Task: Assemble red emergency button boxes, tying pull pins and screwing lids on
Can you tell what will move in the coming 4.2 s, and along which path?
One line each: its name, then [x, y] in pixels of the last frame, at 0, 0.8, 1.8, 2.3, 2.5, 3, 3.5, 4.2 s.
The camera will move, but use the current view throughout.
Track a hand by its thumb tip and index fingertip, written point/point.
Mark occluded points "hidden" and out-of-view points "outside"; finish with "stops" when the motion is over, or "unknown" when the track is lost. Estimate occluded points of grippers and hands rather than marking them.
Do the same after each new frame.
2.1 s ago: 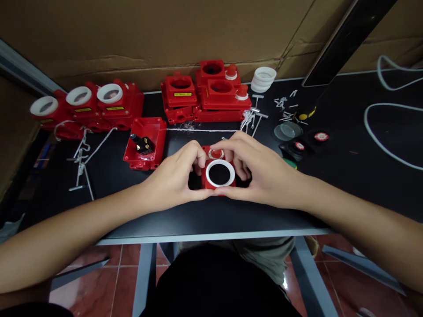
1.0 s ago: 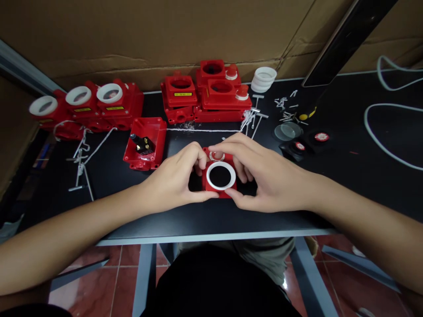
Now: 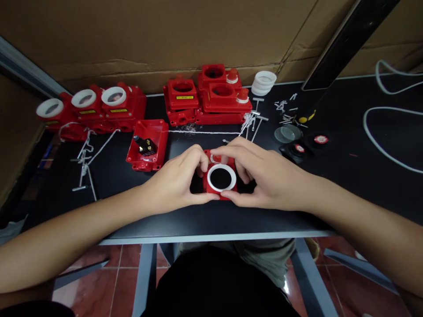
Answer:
red box lid with white ring: [220, 175] [216, 176] [205, 174] [200, 173] stops
left hand: [218, 195]/[202, 175] [216, 196]/[200, 176] [202, 189]/[200, 170] [200, 186]/[199, 169] [200, 183]/[200, 167] [197, 182]/[202, 166] [200, 184]/[203, 166] [156, 133]/[156, 124]
right hand: [223, 193]/[210, 161] [214, 192]/[205, 162] [306, 74]/[291, 99] [331, 81]/[311, 86] [308, 99]/[293, 107] [272, 114]/[261, 121] [272, 115]/[262, 122] [292, 105]/[284, 111]

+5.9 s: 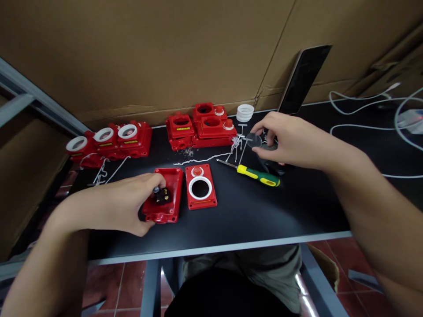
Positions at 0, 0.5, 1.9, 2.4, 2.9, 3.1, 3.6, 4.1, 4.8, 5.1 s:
red box base with switch: [163, 195] [198, 186] [194, 191] stops
clear round disc: [254, 140] [227, 161] [189, 171] [176, 161] [169, 172] [174, 174] [167, 172] [189, 180] [193, 182] [193, 182]
black button plate with red label: hidden hidden [279, 164] [276, 154] [201, 185] [198, 185] [191, 185] stops
left hand: [148, 215]/[158, 201] [200, 208]/[197, 188] [192, 182]/[186, 166] [181, 169]/[174, 155] [174, 186]/[168, 162] [180, 186]/[172, 167] [173, 185]/[167, 163] [192, 193]/[186, 174] [193, 197]/[191, 173] [192, 193]/[192, 176]
right hand: [253, 151]/[251, 139] [229, 172]/[224, 153] [277, 159]/[278, 153] [269, 158]/[273, 156] [207, 189]/[203, 185] [203, 186]/[198, 182] [192, 190]/[189, 188] [198, 188]/[194, 171] [199, 192]/[197, 176] [199, 191]/[199, 176]

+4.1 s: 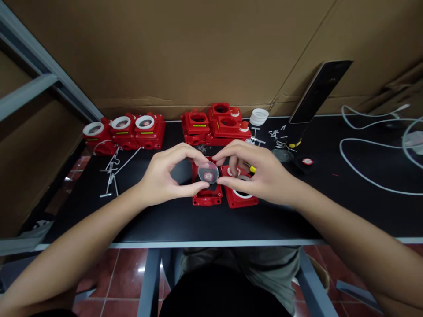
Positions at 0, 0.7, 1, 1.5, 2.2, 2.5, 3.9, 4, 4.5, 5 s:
red box lid with white ring: [241, 188] [241, 188] [241, 188] [241, 188] [243, 184] [240, 184] [222, 176] stops
red box base with switch: [207, 187] [207, 187] [207, 187] [209, 181] [209, 180] [222, 196] stops
left hand: [210, 186]/[206, 167] [208, 190]/[209, 167] [207, 187]/[208, 171] [209, 197]/[208, 169] [208, 198]/[207, 165] [189, 210]/[203, 151] [219, 201]/[216, 166] [218, 201]/[215, 166] [220, 198]/[214, 166] [217, 197]/[214, 167]
right hand: [216, 181]/[214, 165] [213, 186]/[213, 171] [213, 186]/[214, 171] [223, 171]/[225, 161] [247, 198]/[241, 181] [245, 198]/[236, 180] [221, 201]/[222, 164] [221, 201]/[221, 164] [227, 196]/[222, 167] [226, 196]/[221, 169]

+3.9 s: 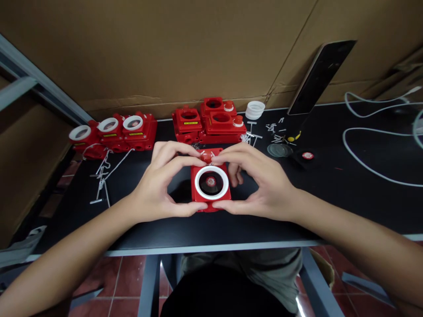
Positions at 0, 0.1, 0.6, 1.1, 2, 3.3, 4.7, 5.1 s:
red box lid with white ring: [211, 180] [211, 180] [212, 178] [211, 177] [211, 177] [205, 177] [201, 169] [203, 168]
red box base with switch: [212, 201] [212, 201] [212, 201] [212, 201] [212, 198] [206, 191] [200, 183] [203, 181]
clear round disc: [211, 183] [211, 183] [211, 183] [211, 183] [212, 180] [208, 178] [205, 166] [207, 164]
black button plate with red label: [211, 183] [211, 183] [211, 183] [211, 183] [212, 181] [208, 179] [205, 168] [207, 166]
left hand: [210, 205]/[206, 167] [210, 205]/[204, 168] [211, 201]/[204, 167] [209, 200]/[205, 168] [207, 200]/[205, 166] [194, 196]/[195, 145] [197, 192]/[191, 142] [201, 193]/[189, 146]
right hand: [211, 206]/[210, 167] [212, 205]/[210, 166] [220, 199]/[212, 169] [219, 199]/[212, 171] [219, 201]/[207, 171] [229, 222]/[208, 154] [220, 195]/[210, 150] [221, 191]/[211, 149]

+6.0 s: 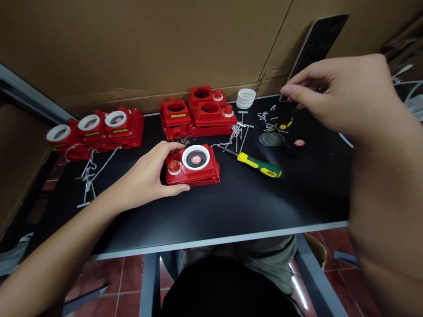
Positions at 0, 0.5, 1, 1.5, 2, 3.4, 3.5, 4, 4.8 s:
small silver screw: hidden hidden [268, 119] [272, 108] [232, 135] [216, 170] [216, 170] stops
left hand: [192, 188]/[185, 150] [195, 190]/[185, 150] [193, 182]/[187, 150] [191, 181]/[188, 149] [190, 181]/[189, 161] [191, 183]/[189, 151] [191, 183]/[188, 149] [193, 183]/[188, 151] [191, 183]/[188, 152]
right hand: [281, 90]/[279, 97] [278, 115]/[270, 118] [272, 119]/[269, 121] [274, 112]/[271, 112] [230, 138]/[233, 140] [217, 171]/[218, 171] [218, 172]/[219, 172] [219, 174]/[222, 178] [243, 146]/[245, 155]

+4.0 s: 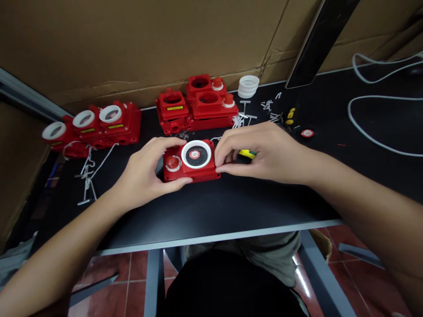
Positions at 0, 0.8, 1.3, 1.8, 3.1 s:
green and yellow screwdriver: [252, 155] [252, 155] [256, 156] [284, 82] hidden
right hand: [218, 170]/[221, 174] [244, 139]/[247, 149] [261, 164]/[267, 157] [257, 94]/[282, 93] [230, 146]/[236, 110]

